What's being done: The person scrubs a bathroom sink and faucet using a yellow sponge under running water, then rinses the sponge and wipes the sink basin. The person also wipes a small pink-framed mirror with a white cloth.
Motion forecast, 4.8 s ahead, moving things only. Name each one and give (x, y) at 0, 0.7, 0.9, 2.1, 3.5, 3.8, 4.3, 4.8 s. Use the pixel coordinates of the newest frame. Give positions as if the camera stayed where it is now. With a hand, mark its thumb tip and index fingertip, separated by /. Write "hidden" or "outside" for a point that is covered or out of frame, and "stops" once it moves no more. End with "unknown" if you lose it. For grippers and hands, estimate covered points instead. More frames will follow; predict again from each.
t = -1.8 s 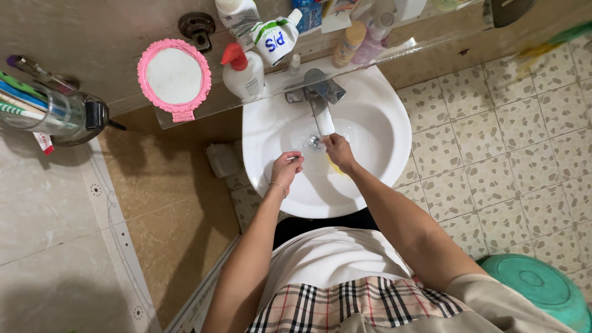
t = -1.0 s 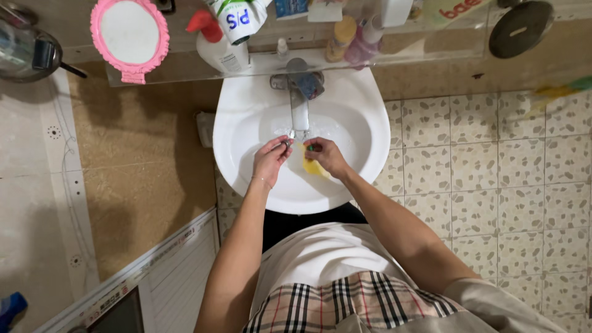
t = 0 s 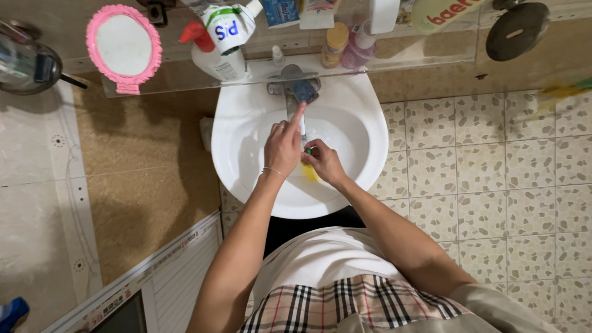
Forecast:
chrome faucet lever: (301, 87) (322, 89) (297, 87) stops
green aerator insert: (308, 151) (313, 144) (312, 142) (311, 130) hidden hidden hidden hidden
left hand: (295, 129)/(298, 104) (304, 134)/(317, 107) (292, 135)/(293, 112) (288, 145)/(269, 128) (285, 130)/(288, 127) stops
right hand: (302, 154)/(307, 148) (309, 151)/(311, 140) (312, 149)/(313, 137) (323, 124)/(316, 118) (310, 125)/(300, 117) (305, 137)/(296, 123) stops

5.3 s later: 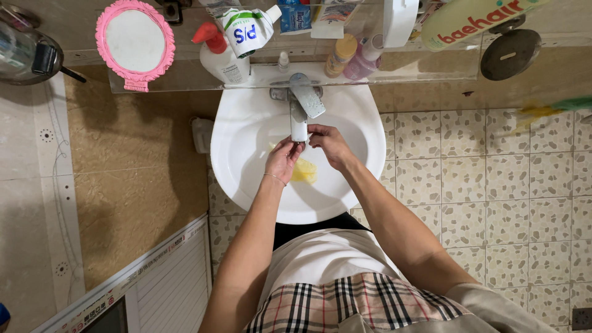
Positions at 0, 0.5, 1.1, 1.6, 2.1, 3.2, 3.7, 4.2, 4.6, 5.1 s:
metal aerator ring: (300, 143) (297, 145) (294, 146) (298, 147) (298, 146) (298, 154) (301, 155) (298, 158) (302, 147) (304, 146)
left hand: (291, 143)/(294, 137) (288, 141)/(292, 134) (287, 140)/(291, 133) (290, 139)/(295, 133) (292, 140)/(297, 134) (292, 154)/(299, 148) (295, 154)/(300, 151) (292, 155)/(300, 156) (296, 144)/(301, 141) (298, 147)/(304, 144)
right hand: (311, 142)/(303, 131) (311, 145)/(303, 131) (311, 145)/(306, 134) (311, 145)/(305, 138) (312, 146)/(307, 142) (301, 158)/(302, 147) (301, 160)/(302, 149) (302, 159)/(306, 150) (317, 142)/(310, 145) (319, 144)/(313, 146)

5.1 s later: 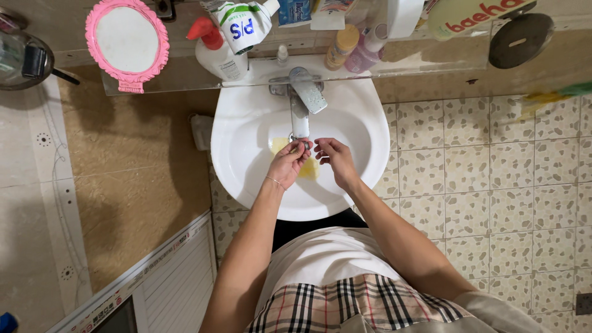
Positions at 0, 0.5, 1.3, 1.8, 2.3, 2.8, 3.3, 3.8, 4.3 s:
metal aerator ring: (306, 144) (306, 147) (312, 146) (319, 148) (309, 155) (307, 154) (303, 151) (300, 147) (311, 156)
green aerator insert: (304, 151) (306, 147) (312, 146) (319, 148) (309, 155) (307, 154) (303, 151) (297, 152) (311, 156)
left hand: (301, 145)/(306, 142) (303, 148)/(309, 143) (306, 150)/(311, 143) (309, 149)/(318, 140) (307, 155)/(309, 147) (303, 156)/(306, 146) (300, 151)/(299, 149) (294, 152)/(293, 146) (298, 164)/(296, 154)
right hand: (323, 142)/(317, 144) (312, 150)/(308, 140) (313, 157)/(314, 143) (317, 157)/(320, 140) (310, 164)/(311, 149) (312, 158)/(311, 144) (309, 155)/(310, 148) (300, 160)/(306, 154) (315, 157)/(312, 147)

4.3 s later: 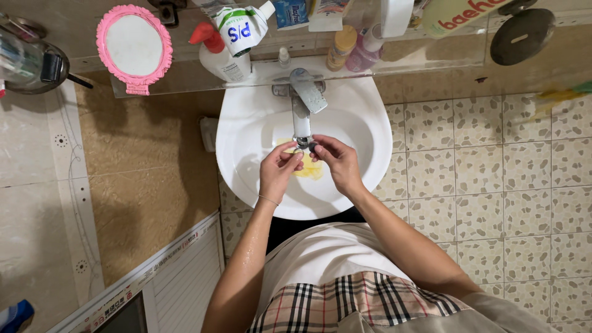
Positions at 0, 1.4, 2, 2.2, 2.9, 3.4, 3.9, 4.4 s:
metal aerator ring: (313, 147) (300, 152) (296, 155) (300, 147) (296, 142) (295, 142) (291, 150) (291, 148)
green aerator insert: (313, 147) (300, 152) (296, 154) (300, 147) hidden hidden hidden hidden
left hand: (299, 156)/(296, 146) (296, 157)/(299, 146) (293, 153)/(291, 152) (291, 152)/(288, 153) (283, 145)/(284, 146) (286, 140)/(285, 141) (291, 147)/(286, 137) (289, 144)/(282, 141)
right hand: (317, 148)/(313, 138) (304, 161)/(305, 154) (301, 156)/(295, 148) (308, 147)/(299, 143) (306, 136)/(300, 129) (304, 137)/(299, 130) (296, 142)/(286, 140) (296, 145)/(289, 141)

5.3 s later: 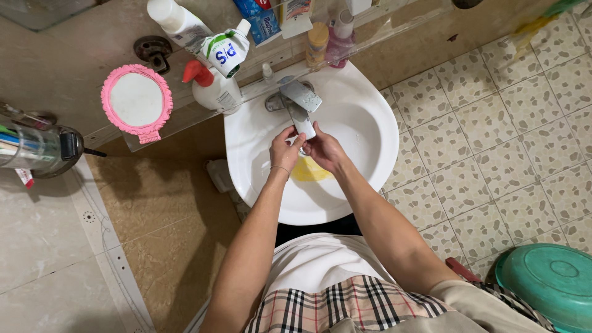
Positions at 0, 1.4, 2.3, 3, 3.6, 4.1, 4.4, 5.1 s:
left hand: (305, 134)/(298, 125) (300, 130)/(293, 133) (300, 125)/(288, 126) (301, 122)/(292, 122) (301, 125)/(293, 123) (302, 125)/(294, 122) (303, 125)/(292, 119) (313, 121)/(306, 117)
right hand: (318, 122)/(303, 129) (310, 129)/(298, 121) (313, 127)/(303, 123) (312, 122)/(301, 120) (306, 122)/(297, 123) (309, 120)/(299, 123) (308, 117)/(300, 123) (321, 113)/(306, 114)

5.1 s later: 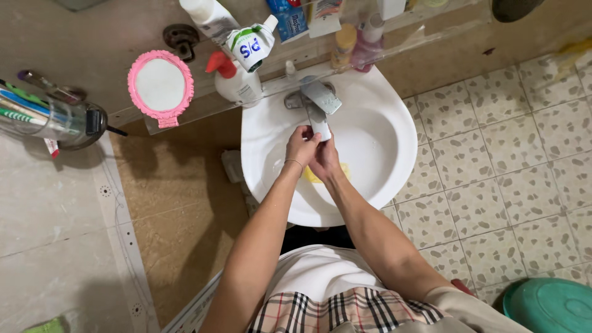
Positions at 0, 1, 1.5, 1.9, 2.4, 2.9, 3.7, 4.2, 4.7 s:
yellow sponge cloth: (322, 173) (322, 173) (322, 173) (322, 173) (322, 173) (322, 173) (322, 173) (344, 156) (357, 139)
chrome faucet lever: (321, 96) (321, 96) (321, 96) (321, 96) (321, 96) (314, 111) (333, 97) stops
left hand: (320, 135)/(314, 131) (315, 138)/(311, 134) (319, 138)/(312, 134) (317, 137)/(313, 134) (321, 137)/(315, 134) (304, 150)/(320, 153) (314, 155)/(318, 160) (318, 171)/(315, 165) (323, 169)/(319, 162)
right hand: (329, 129)/(314, 128) (324, 137)/(310, 134) (330, 136)/(320, 134) (326, 134)/(312, 137) (328, 125)/(316, 138) (334, 117)/(333, 133) (320, 140)/(318, 150) (349, 163)/(346, 153) (348, 158)/(340, 142)

